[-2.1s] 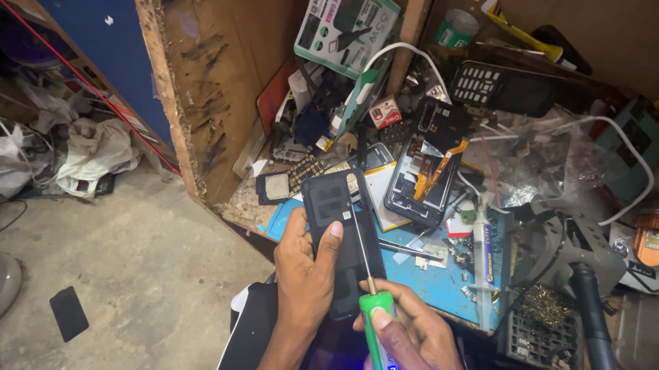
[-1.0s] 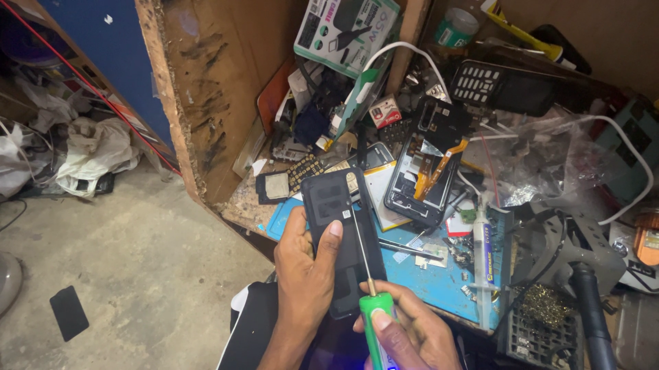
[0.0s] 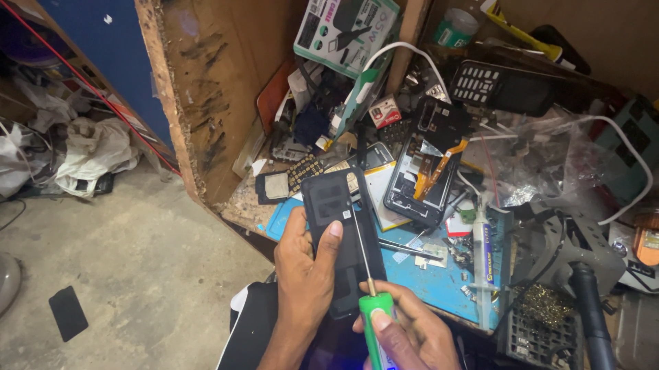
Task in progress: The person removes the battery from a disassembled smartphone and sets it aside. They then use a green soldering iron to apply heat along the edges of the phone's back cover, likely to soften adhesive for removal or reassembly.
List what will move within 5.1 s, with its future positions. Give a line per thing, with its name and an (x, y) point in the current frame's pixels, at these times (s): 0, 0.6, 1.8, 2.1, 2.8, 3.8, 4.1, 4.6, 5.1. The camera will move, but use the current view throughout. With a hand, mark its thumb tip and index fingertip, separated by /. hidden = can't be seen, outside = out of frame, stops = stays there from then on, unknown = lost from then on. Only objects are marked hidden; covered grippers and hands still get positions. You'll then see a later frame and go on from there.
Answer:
green soldering iron tool: (377, 306) (378, 307) (374, 302) (373, 295) (372, 292) (371, 283) (371, 283) (383, 282) (384, 279)
right hand: (379, 315)/(368, 283) (380, 315)/(371, 283) (379, 310)/(371, 279) (374, 300)/(364, 270) (372, 297)/(366, 269) (369, 285)/(359, 260) (370, 285)/(361, 260) (382, 282)/(371, 257) (383, 278)/(373, 254)

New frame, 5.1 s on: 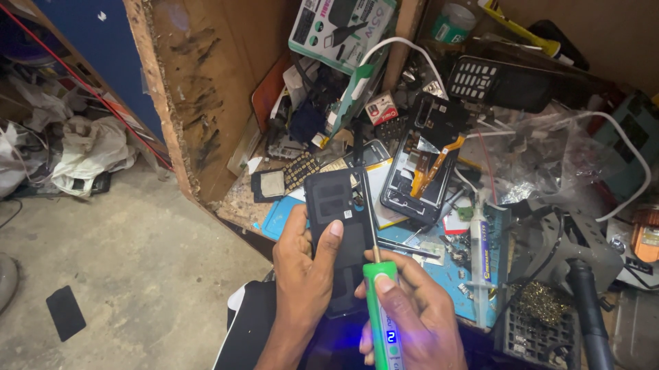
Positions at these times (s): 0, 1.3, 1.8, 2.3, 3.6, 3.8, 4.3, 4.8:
black phone back cover: (344, 243) (343, 242) (344, 242) (344, 242) (345, 242) (344, 242) (343, 237) (349, 222)
left hand: (339, 222)/(336, 213) (339, 222)/(336, 213) (339, 222)/(336, 213) (340, 221)/(337, 213) (340, 222)/(337, 213) (339, 222)/(336, 214) (337, 218)/(335, 206) (342, 203)/(341, 192)
right hand: (379, 276)/(370, 252) (377, 276)/(368, 254) (377, 276)/(368, 252) (376, 274)/(368, 250) (381, 283)/(371, 256) (381, 283)/(372, 257) (383, 290)/(372, 263) (388, 285)/(377, 258)

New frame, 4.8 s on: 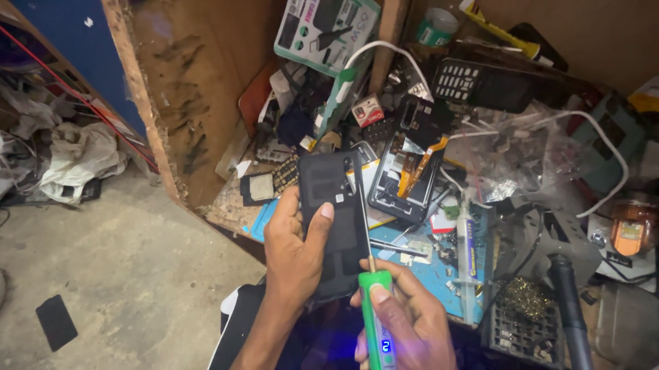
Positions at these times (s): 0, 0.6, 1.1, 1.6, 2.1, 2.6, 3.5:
green soldering iron tool: (376, 286) (373, 278) (374, 273) (378, 273) (370, 290) (359, 302) (375, 304)
left hand: (329, 206)/(328, 195) (330, 207)/(329, 192) (330, 207)/(330, 192) (333, 206)/(331, 189) (322, 198)/(332, 199) (323, 200)/(324, 211) (308, 201)/(319, 222)
right hand: (376, 286)/(365, 259) (372, 277)/(365, 252) (372, 272)/(366, 246) (379, 280)/(373, 245) (371, 305)/(362, 264) (363, 317)/(353, 280) (376, 326)/(370, 285)

